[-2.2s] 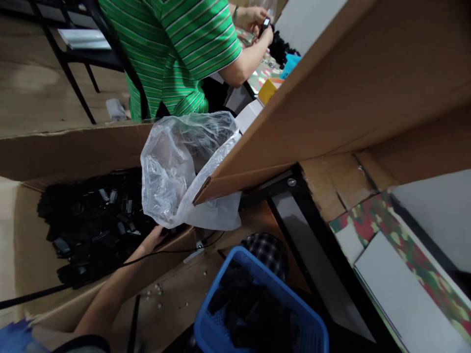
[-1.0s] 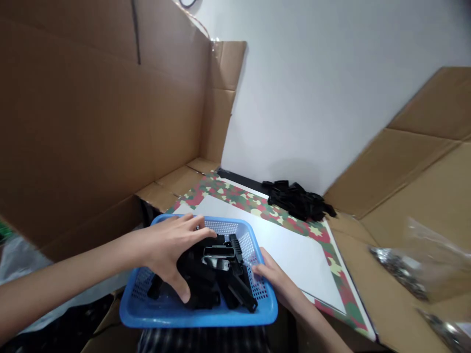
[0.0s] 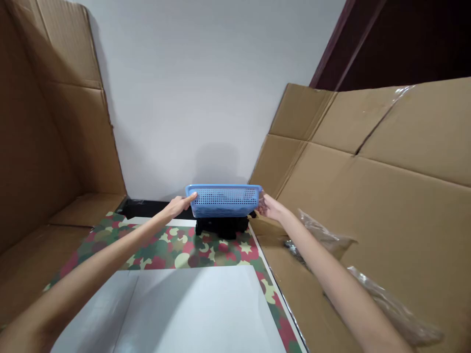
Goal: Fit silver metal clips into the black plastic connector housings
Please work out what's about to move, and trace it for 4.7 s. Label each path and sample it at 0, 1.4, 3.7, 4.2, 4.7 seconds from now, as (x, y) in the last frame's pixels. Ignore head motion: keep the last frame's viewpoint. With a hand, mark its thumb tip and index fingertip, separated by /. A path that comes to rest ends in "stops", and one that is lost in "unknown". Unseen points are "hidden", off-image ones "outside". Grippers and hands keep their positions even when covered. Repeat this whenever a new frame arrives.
blue plastic basket: (224, 200) (229, 179) (151, 209) stops
batch of black connector housings: (224, 204) (225, 214) stops
right hand: (255, 185)/(253, 198) (251, 163)/(256, 181) unknown

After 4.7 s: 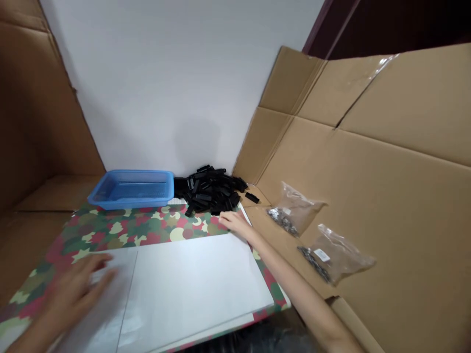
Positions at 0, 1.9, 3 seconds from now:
left hand: (114, 267)/(115, 261) (178, 293)/(155, 286) (136, 207)/(124, 198)
right hand: (216, 217)/(218, 224) (252, 208)/(253, 213) (293, 192)/(294, 185)

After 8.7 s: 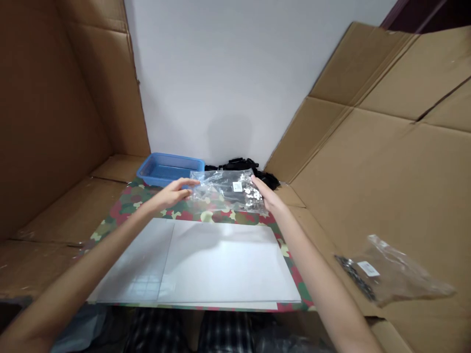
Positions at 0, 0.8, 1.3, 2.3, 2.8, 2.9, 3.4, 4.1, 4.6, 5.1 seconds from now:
clear bag of metal clips: (227, 191) (226, 198) (222, 198) (223, 197) (233, 187) (233, 187) (235, 181) (296, 185) (353, 192) (344, 203)
clear bag of metal clips: (390, 273) (390, 273) (390, 273) (390, 273) (390, 273) (390, 273) (390, 273) (390, 273) (390, 273) (384, 262)
left hand: (192, 191)/(200, 184) (204, 207)/(207, 198) (201, 207)/(205, 199) (200, 203)/(204, 195) (226, 165)/(232, 166) (231, 162)/(236, 164) (256, 149)/(256, 149) (268, 110)/(260, 126) (221, 158)/(221, 164) (198, 197)/(195, 197)
right hand: (250, 176)/(246, 178) (245, 178)/(244, 185) (239, 178)/(239, 184) (242, 179)/(242, 183) (245, 183)/(241, 187) unknown

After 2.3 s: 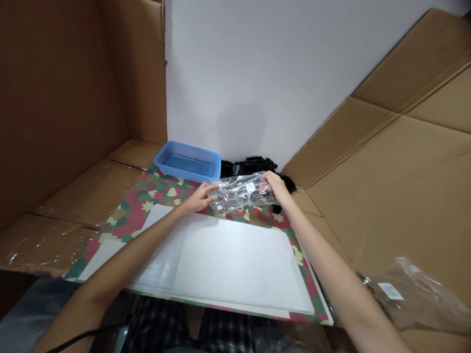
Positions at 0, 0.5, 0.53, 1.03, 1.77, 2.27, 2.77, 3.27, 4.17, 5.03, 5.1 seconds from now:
clear bag of metal clips: (241, 193) (254, 185) (258, 185) (261, 179) (326, 192) (385, 206) (379, 217) stops
clear bag of metal clips: (412, 296) (412, 296) (412, 296) (412, 296) (412, 296) (412, 296) (427, 286) (410, 253) (282, 207) (311, 201) (308, 195)
left hand: (216, 197)/(221, 189) (254, 160)/(258, 161) (259, 157)/(264, 160) (293, 146)/(291, 146) (327, 100)/(302, 119) (253, 152)/(250, 158) (218, 191)/(213, 190) (300, 205)/(302, 203) (311, 181)/(300, 181) (312, 178)/(320, 182) (299, 177)/(309, 179)

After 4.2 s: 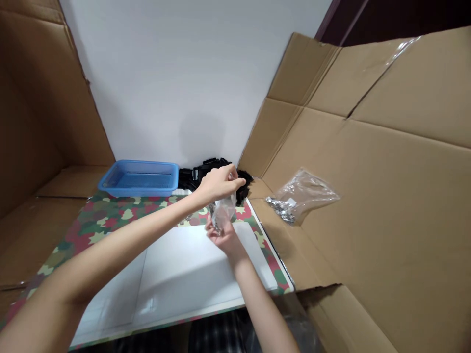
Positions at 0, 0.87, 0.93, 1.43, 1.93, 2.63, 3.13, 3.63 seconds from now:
clear bag of metal clips: (222, 211) (241, 200) (239, 195) (234, 204) (232, 205) (235, 200) (241, 199) hidden
left hand: (242, 181)/(235, 183) (239, 180)/(247, 181) (232, 180)/(241, 180) (216, 206)/(220, 205) (217, 212)/(221, 208) (212, 206)/(221, 198) (241, 182)/(248, 184) (219, 186)/(223, 189)
right hand: (219, 209)/(213, 216) (244, 199)/(234, 197) (247, 198)/(236, 197) unknown

